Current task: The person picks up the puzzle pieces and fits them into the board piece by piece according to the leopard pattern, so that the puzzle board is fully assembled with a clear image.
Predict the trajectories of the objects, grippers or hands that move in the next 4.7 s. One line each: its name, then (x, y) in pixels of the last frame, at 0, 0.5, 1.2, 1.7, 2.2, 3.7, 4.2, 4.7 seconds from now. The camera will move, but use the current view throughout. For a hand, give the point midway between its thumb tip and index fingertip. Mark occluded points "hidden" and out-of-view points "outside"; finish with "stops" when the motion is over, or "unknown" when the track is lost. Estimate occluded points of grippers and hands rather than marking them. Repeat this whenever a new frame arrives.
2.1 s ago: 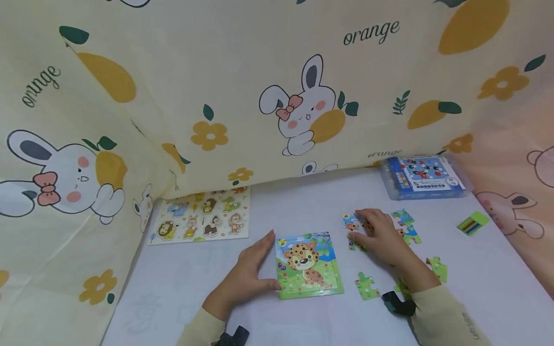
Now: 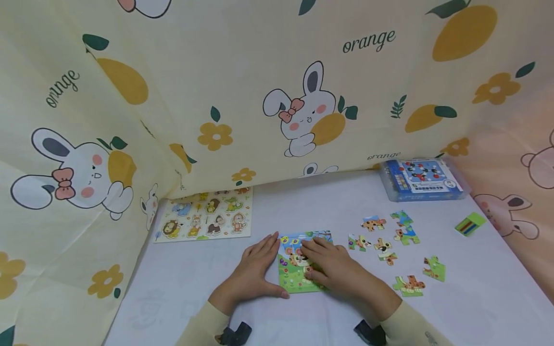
puzzle piece with leopard forehead: (374, 223) (374, 223) (374, 223) (374, 223) (374, 223) (358, 221) (326, 234) (309, 243)
right hand: (307, 260) (295, 260) (315, 242) (371, 206) (394, 202) (371, 214) (341, 231) (321, 238)

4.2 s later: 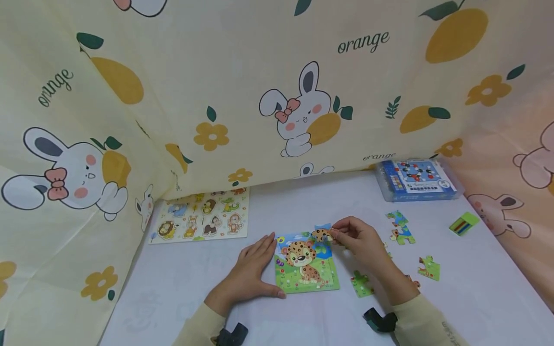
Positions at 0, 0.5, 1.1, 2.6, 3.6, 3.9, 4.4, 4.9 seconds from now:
puzzle piece with leopard forehead: (323, 234) (306, 243) stops
right hand: (337, 231) (317, 238) (312, 240) (300, 257) (308, 257) (313, 245) (375, 210) (423, 196)

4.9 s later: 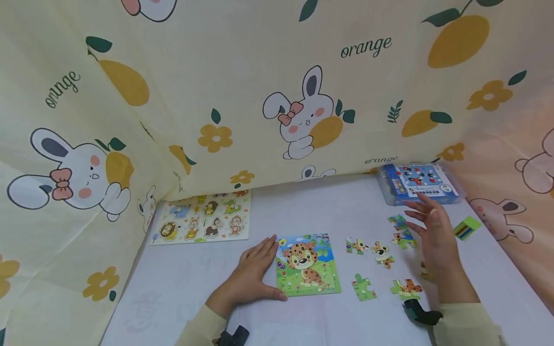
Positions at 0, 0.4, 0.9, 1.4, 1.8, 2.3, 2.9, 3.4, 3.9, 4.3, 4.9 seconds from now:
puzzle piece with sky and leaves: (398, 223) (398, 223) (391, 228) (389, 231) (380, 227) (354, 233) (326, 245) stops
right hand: (425, 200) (403, 215) (393, 225) (389, 224) (390, 220) (363, 225) (337, 238) (329, 240) (328, 239) (331, 234) (368, 221)

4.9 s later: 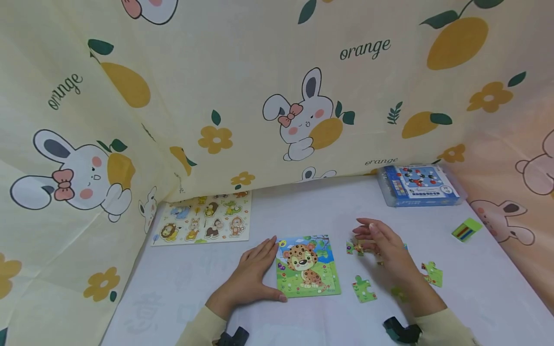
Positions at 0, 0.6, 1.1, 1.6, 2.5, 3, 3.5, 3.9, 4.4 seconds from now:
puzzle piece with flowers and leopard cheek: (353, 248) (353, 248) (356, 247) (354, 246) (303, 264) (290, 265) stops
right hand: (368, 222) (378, 222) (363, 247) (363, 242) (316, 264) (303, 264) (302, 266) (298, 268) (298, 264)

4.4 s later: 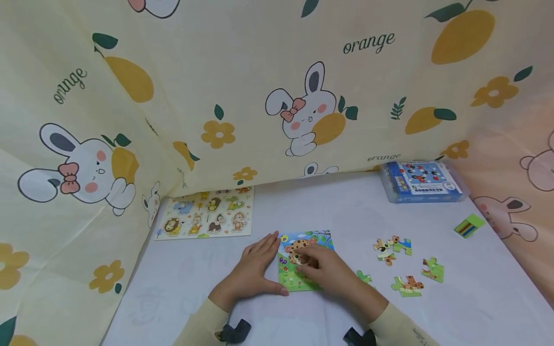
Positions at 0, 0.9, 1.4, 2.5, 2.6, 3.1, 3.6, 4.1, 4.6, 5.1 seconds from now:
puzzle piece with leopard muzzle: (384, 251) (384, 251) (384, 251) (384, 248) (384, 248) (381, 247) (368, 245) (342, 252) (317, 256) (306, 256)
right hand: (299, 259) (353, 235) (405, 218) (382, 248) (382, 247) (380, 246) (368, 240) (343, 246) (327, 252) (315, 252)

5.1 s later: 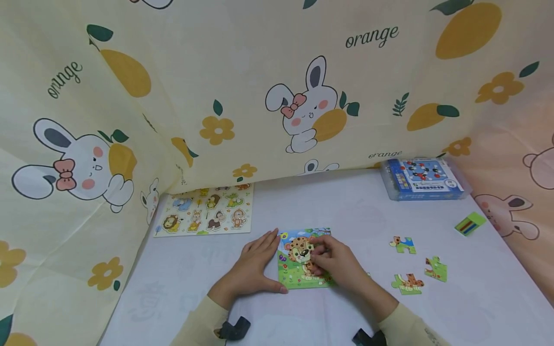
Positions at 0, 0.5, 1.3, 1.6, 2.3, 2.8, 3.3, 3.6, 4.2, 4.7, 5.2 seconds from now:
blue-green puzzle piece with orange tab: (403, 245) (403, 245) (403, 245) (403, 245) (403, 245) (404, 245) (400, 241) (392, 239) (350, 247) (327, 252) (321, 253)
right hand: (315, 250) (317, 247) (349, 230) (384, 219) (418, 219) (400, 245) (397, 237) (387, 233) (359, 243) (339, 250) (330, 248)

